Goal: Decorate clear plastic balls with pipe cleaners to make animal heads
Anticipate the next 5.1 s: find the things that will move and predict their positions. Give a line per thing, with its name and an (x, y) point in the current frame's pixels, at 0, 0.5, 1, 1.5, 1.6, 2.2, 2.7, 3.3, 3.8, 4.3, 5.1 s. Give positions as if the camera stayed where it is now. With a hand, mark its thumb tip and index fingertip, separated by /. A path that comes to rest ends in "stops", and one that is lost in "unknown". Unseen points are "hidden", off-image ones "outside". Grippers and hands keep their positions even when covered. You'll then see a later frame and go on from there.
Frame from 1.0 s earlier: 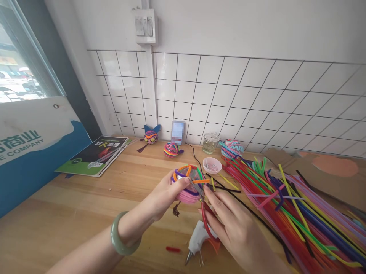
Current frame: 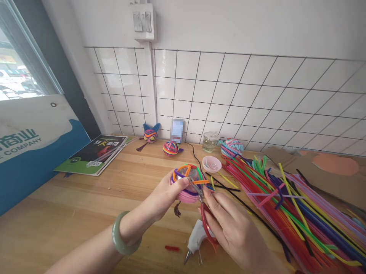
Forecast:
clear ball animal head with pink and yellow ears: (188, 183) (187, 182) (186, 180) (189, 183) (190, 182) (191, 185) (191, 184) (192, 183) (190, 183) (184, 175) (178, 167)
red-handled scissors: (204, 209) (212, 199) (241, 219) (242, 232) stops
white hot glue gun: (199, 231) (199, 231) (199, 231) (199, 231) (199, 231) (199, 231) (199, 231) (199, 231) (199, 231) (204, 231) (245, 184)
left hand: (191, 177)/(196, 173) (190, 174)/(194, 173) (191, 175)/(190, 170) (201, 187)/(191, 169) (201, 189)/(190, 168) (196, 182)/(192, 169) (204, 190)/(193, 173) (204, 191)/(192, 170) (200, 185)/(192, 170) (189, 173)/(188, 163) (183, 170)/(185, 158)
right hand: (208, 210)/(199, 189) (215, 200)/(206, 181) (247, 220)/(243, 224) (204, 192)/(202, 195) (204, 191)/(202, 195) (205, 189)/(205, 194) (205, 189)/(205, 193) (205, 190)/(206, 193) (210, 188)/(207, 189) (217, 241)/(227, 238) (255, 200)/(242, 198)

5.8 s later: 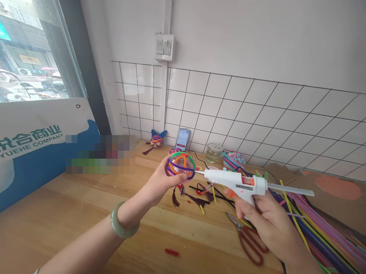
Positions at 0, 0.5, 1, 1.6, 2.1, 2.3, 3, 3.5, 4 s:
white hot glue gun: (236, 183) (228, 186) stops
right hand: (236, 198)/(231, 190) (227, 204)/(223, 193) (226, 204)/(221, 186) (225, 204)/(222, 190) (226, 204)/(223, 185) (226, 204)/(222, 185) (225, 206)/(225, 197) (226, 206)/(224, 192) (226, 205)/(225, 193)

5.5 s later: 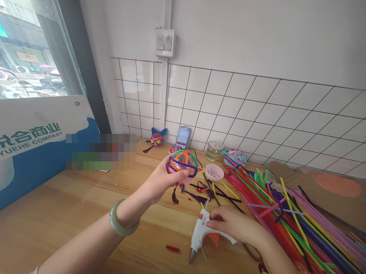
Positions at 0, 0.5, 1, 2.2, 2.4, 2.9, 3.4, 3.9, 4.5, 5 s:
clear ball animal head with pink and yellow ears: (182, 167) (199, 186) (200, 187) stops
left hand: (193, 171)/(187, 160) (213, 198)/(204, 176) (215, 201)/(206, 177) (215, 211)/(204, 174) (215, 213)/(203, 174) (215, 210)/(203, 175) (215, 212)/(202, 176) (215, 211)/(202, 176) (214, 203)/(203, 176) (196, 177)/(201, 173)
right hand: (205, 221)/(214, 227) (214, 198)/(214, 192) (217, 198)/(216, 198) (213, 195)/(214, 198) (213, 197)/(215, 198) stops

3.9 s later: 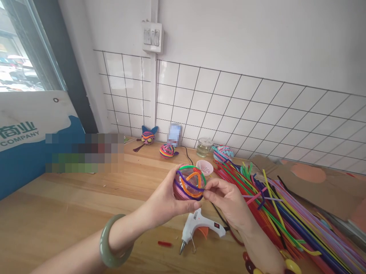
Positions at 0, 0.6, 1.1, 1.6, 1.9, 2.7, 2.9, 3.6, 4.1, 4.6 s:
clear ball animal head with pink and yellow ears: (189, 184) (189, 184) (190, 185) (197, 186) (197, 185) (195, 184) (195, 183) (193, 183) (193, 187) (194, 188)
left hand: (202, 204)/(191, 172) (202, 197)/(192, 172) (184, 173)/(190, 168) (184, 181)/(186, 158) (186, 189)/(185, 154) (184, 198)/(180, 147) (181, 191)/(180, 147) (185, 178)/(182, 156) (187, 177)/(187, 167) (189, 178)/(183, 166)
right hand: (201, 192)/(205, 191) (201, 192)/(205, 191) (201, 193)/(205, 192) (208, 197)/(214, 173) (210, 199)/(220, 165) (211, 199)/(215, 170) (209, 198)/(214, 170) (204, 195)/(209, 169) (203, 197)/(206, 171) (205, 197)/(205, 170)

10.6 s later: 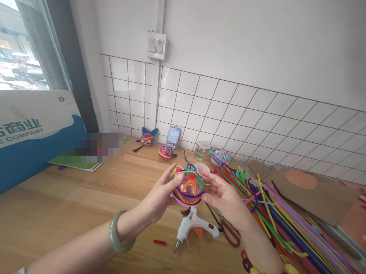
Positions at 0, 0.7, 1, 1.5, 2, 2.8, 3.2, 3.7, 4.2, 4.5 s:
clear ball animal head with pink and yellow ears: (188, 187) (189, 187) (188, 187) (187, 187) (186, 187) (174, 164) (178, 163) (191, 182) (201, 176) (200, 178)
left hand: (184, 174)/(178, 164) (183, 174)/(178, 164) (183, 174)/(179, 164) (181, 173)/(178, 166) (180, 170)/(189, 174) (169, 157)/(158, 147) (173, 163)/(161, 144) (184, 189)/(175, 151) (170, 161)/(174, 164) (170, 161)/(166, 171)
right hand: (199, 195)/(199, 174) (200, 194)/(199, 174) (199, 194)/(200, 174) (198, 190)/(199, 173) (199, 186)/(198, 173) (206, 182)/(204, 176) (205, 180)/(200, 178) (201, 189)/(192, 172) (215, 180)/(200, 175) (214, 187)/(203, 171)

